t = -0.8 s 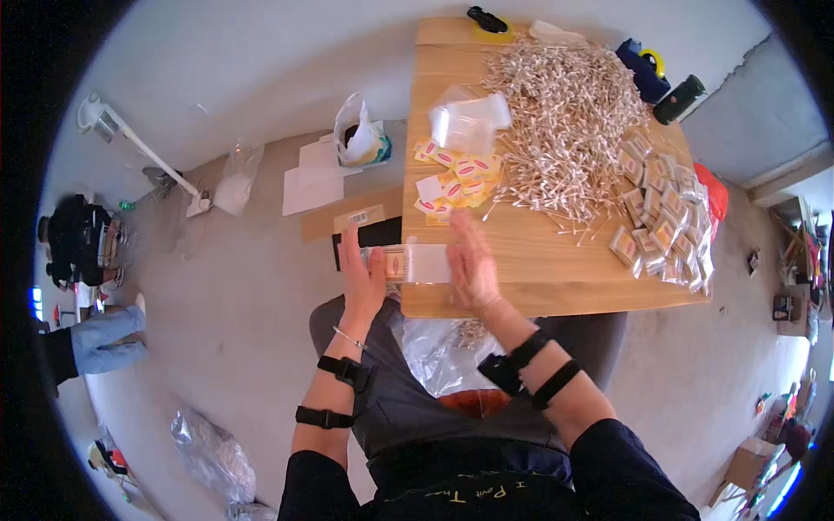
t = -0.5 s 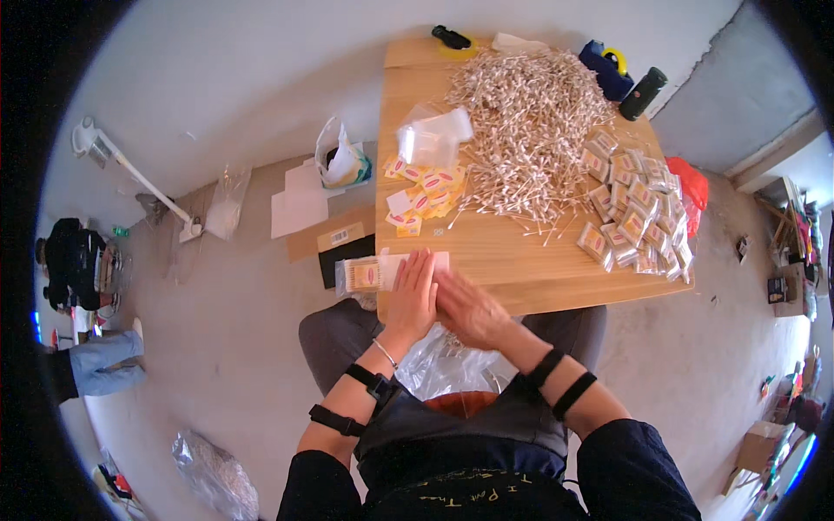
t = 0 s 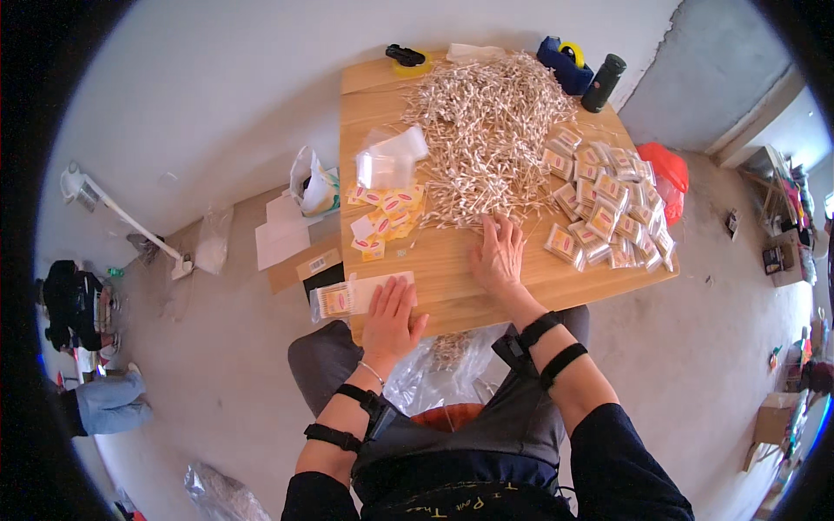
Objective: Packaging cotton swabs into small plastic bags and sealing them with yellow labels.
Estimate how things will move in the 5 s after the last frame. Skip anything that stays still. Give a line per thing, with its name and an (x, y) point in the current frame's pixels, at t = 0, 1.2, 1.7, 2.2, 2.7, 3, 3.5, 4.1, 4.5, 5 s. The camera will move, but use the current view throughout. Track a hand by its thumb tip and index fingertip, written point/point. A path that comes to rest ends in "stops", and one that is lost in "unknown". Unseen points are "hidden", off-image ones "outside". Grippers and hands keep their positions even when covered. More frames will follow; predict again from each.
small bunch of cotton swabs: hidden (445, 279) (436, 287) (427, 297) (430, 297) (430, 299) (422, 294) (429, 300) stops
left hand: (422, 316)/(411, 285) (401, 304)/(397, 271) (412, 302)/(411, 289) (414, 305)/(413, 296) (414, 304)/(413, 296) (414, 305)/(414, 296) (411, 302)/(414, 295) (413, 306)/(416, 300) (412, 307)/(416, 300) (412, 304)/(411, 294)
right hand: (471, 249)/(480, 223) (454, 290)/(459, 262) (456, 288)/(456, 272) (447, 287)/(443, 277) (445, 297)/(448, 290) (446, 302)/(445, 290) (454, 324)/(453, 318) (447, 278)/(449, 271) (451, 284)/(463, 287) (450, 281)/(459, 284)

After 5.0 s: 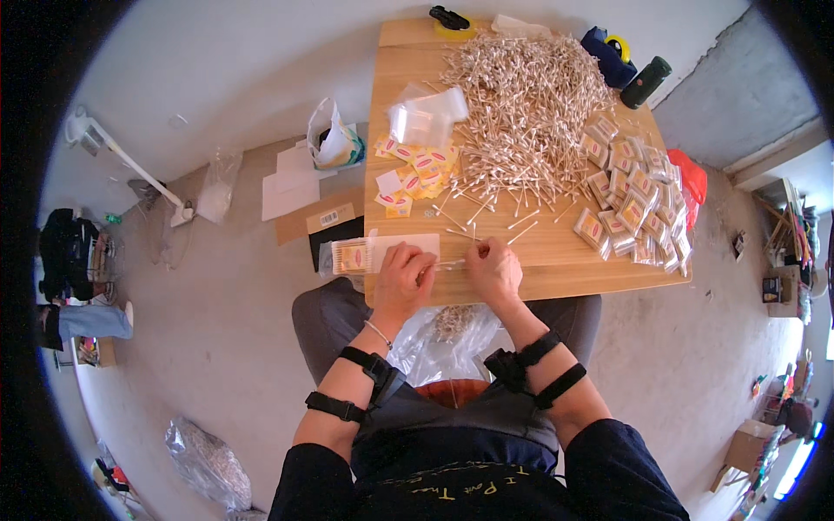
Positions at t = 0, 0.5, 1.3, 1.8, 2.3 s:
single cotton swab: (472, 249) (455, 258) (460, 325) hidden hidden
left hand: (431, 270)/(432, 259) (453, 254)/(454, 249) (454, 338)/(457, 326) (443, 272)/(437, 240) (444, 272)/(443, 248)
right hand: (472, 250)/(479, 255) (455, 276)/(461, 275) (473, 270)/(473, 266) (463, 247)/(463, 233) (489, 236)/(486, 227)

